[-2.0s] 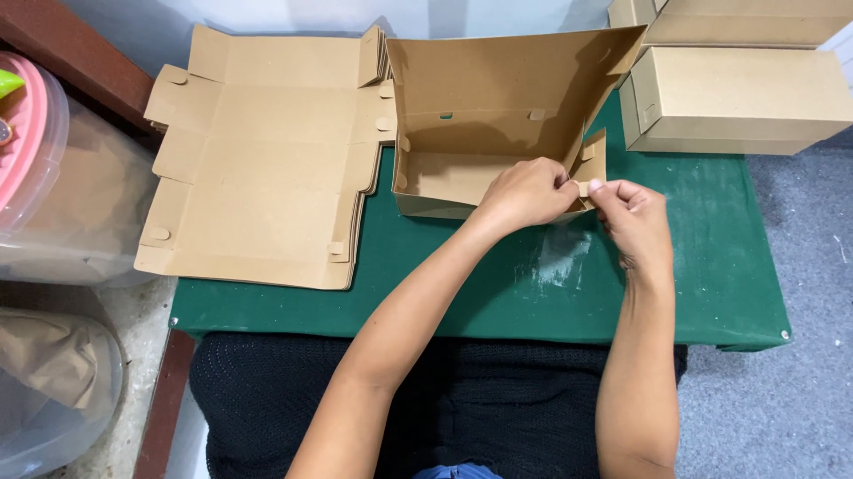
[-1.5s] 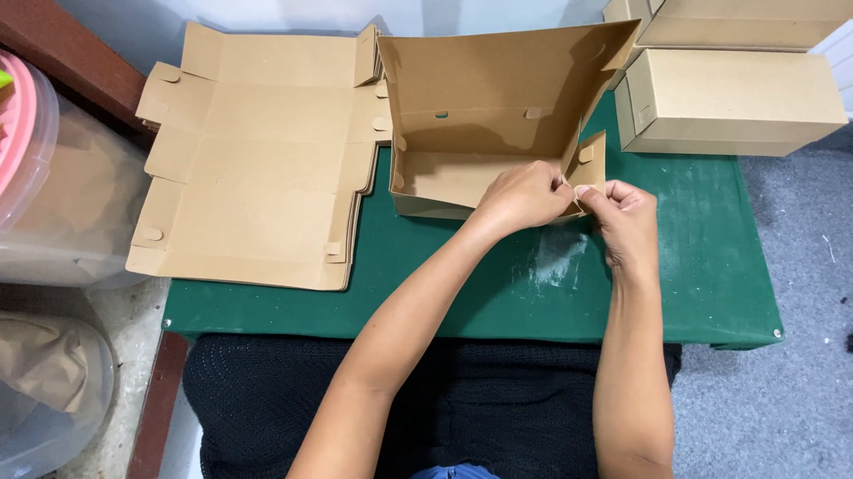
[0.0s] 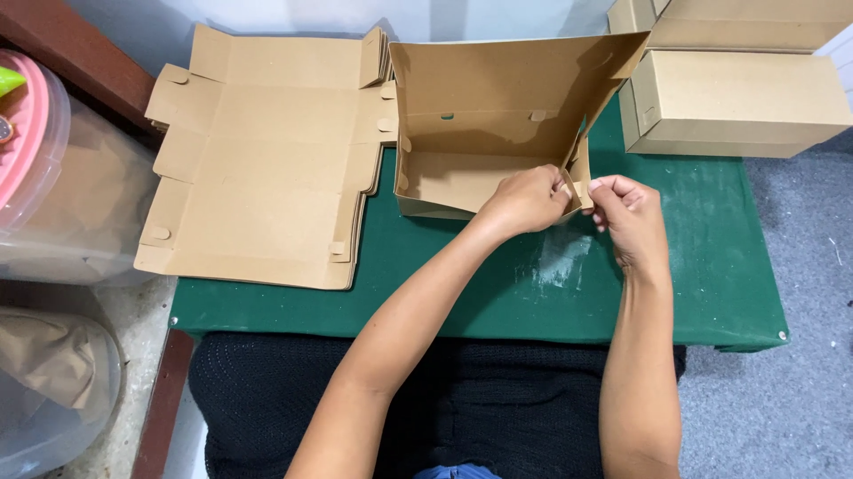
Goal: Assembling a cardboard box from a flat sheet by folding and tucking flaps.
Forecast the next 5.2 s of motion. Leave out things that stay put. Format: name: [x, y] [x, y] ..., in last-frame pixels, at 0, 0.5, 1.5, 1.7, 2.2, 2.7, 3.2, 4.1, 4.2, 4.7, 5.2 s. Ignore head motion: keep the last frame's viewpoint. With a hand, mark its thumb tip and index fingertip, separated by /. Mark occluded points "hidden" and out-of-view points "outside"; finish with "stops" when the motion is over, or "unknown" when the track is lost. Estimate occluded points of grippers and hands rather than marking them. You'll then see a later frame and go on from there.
left hand: [564, 192]/[561, 200] [564, 197]/[563, 204] [569, 207]/[569, 211] [572, 202]/[572, 208] [566, 152]/[568, 160] [572, 160]/[575, 155] [568, 170]/[580, 147] [568, 169]/[580, 143] [571, 172]/[581, 146] [574, 157]/[580, 150] [573, 156]/[573, 164]
right hand: [591, 186]/[588, 191] [595, 187]/[590, 189] [586, 169]/[590, 171] [585, 160]/[590, 165] [597, 173]/[592, 179] [585, 162]/[586, 169] [587, 159]/[585, 165] [598, 155]/[592, 167] [596, 156]/[593, 164] stops

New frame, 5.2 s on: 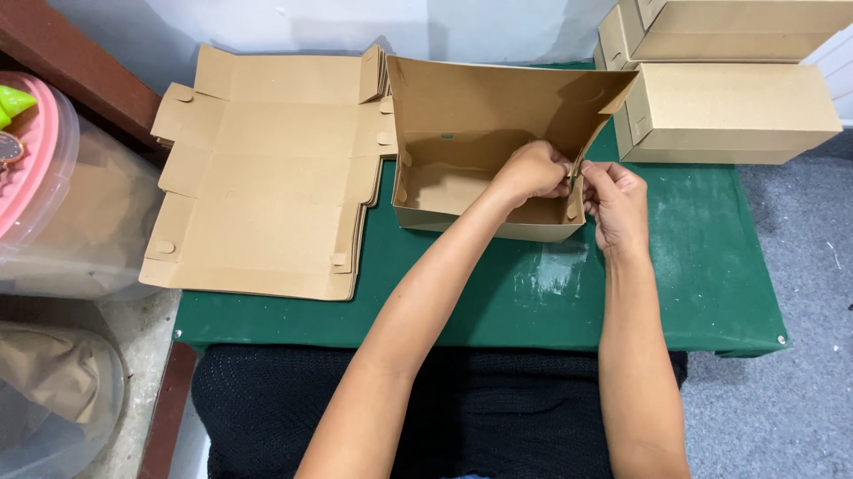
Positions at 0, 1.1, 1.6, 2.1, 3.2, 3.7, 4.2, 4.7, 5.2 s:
brown cardboard box with hinged lid: [493, 157] [498, 156] [499, 154] [505, 150] [516, 149] stops
left hand: [568, 166]/[568, 173] [524, 152]/[529, 142] [415, 121]/[394, 76] [402, 119]/[398, 111] [408, 126]/[409, 123] [415, 131]/[414, 130] [414, 131]/[415, 128] [416, 132]/[417, 127] [418, 130]/[421, 124]
right hand: [585, 168]/[583, 172] [574, 175]/[584, 150] [577, 162]/[586, 137] [532, 161]/[560, 121] [435, 134]/[454, 150] [430, 133]/[435, 138] [433, 133]/[438, 142] [433, 134]/[432, 141] [435, 139]/[431, 139]

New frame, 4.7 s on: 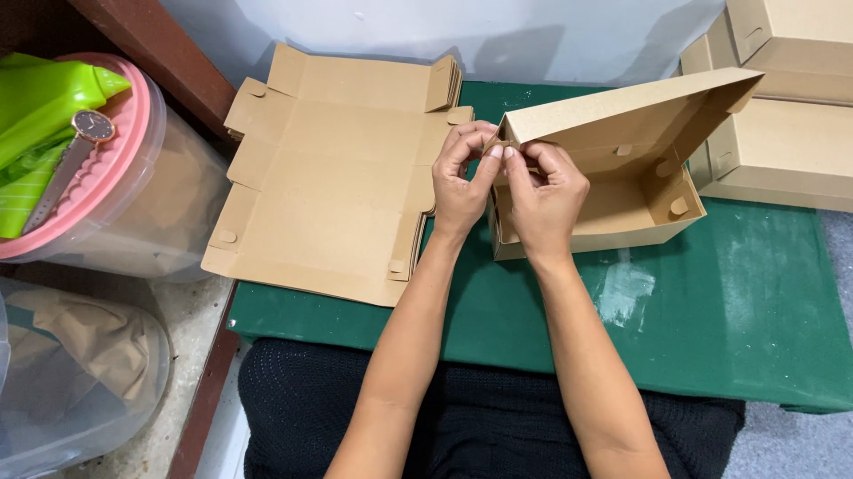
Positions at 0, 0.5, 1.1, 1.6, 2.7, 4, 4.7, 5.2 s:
brown cardboard box with hinged lid: [602, 168] [603, 167] [599, 158] [600, 158] [618, 170] [610, 193] [601, 183] [591, 189]
left hand: [498, 146]/[499, 141] [501, 144]/[505, 138] [501, 148]/[498, 147] [505, 146]/[501, 144] [494, 145]/[502, 140] [486, 146]/[495, 103] [474, 159]/[488, 101] [526, 181]/[527, 156]
right hand: [515, 150]/[513, 156] [515, 155]/[512, 154] [515, 157]/[505, 156] [517, 157]/[509, 160] [507, 154]/[502, 147] [510, 157]/[502, 148] [707, 171]/[730, 201] [709, 169]/[729, 162]

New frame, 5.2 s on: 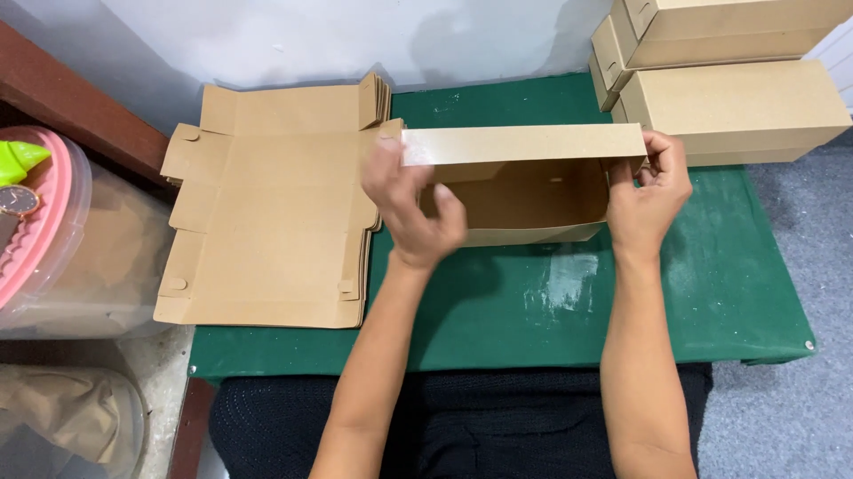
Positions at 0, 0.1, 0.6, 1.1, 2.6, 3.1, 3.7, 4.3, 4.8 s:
brown cardboard box with hinged lid: [517, 184] [514, 180] [517, 180] [514, 170] [535, 119] [523, 110] [526, 112] [538, 115] [531, 118]
left hand: [440, 190]/[429, 167] [505, 225]/[527, 219] [631, 171]/[623, 151] [602, 163]/[602, 160] [581, 159]/[595, 163] [573, 159]/[580, 155] [582, 160]/[590, 149] [603, 153]/[605, 145] [599, 152]/[610, 151]
right hand: [621, 148]/[635, 139] [622, 150]/[635, 146] [630, 153]/[635, 149] [629, 153]/[630, 151] [599, 157]/[606, 166] [592, 156]/[600, 153] [605, 156]/[608, 154] [616, 158]/[639, 139] [590, 173]/[658, 132]

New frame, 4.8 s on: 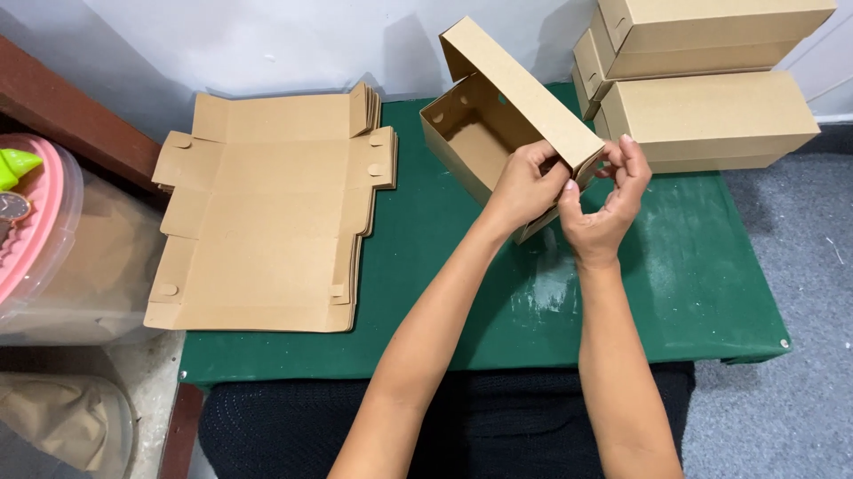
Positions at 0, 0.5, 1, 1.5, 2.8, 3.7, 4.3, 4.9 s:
brown cardboard box with hinged lid: [509, 126] [522, 148] [501, 178] [499, 176] [495, 203] [488, 197] [492, 199] [499, 197]
left hand: [574, 159]/[585, 157] [437, 144]/[431, 114] [393, 160]/[406, 143] [382, 172]/[395, 142] [388, 193]/[405, 162] [464, 218]/[440, 186] [425, 205]/[401, 177] [426, 208]/[405, 178]
right hand: [566, 179]/[626, 140] [607, 169]/[631, 133] [608, 161]/[594, 137] [584, 170]/[574, 150] [579, 195]/[573, 159] [520, 199]/[535, 173] [573, 191]/[587, 169] [453, 172]/[452, 154]

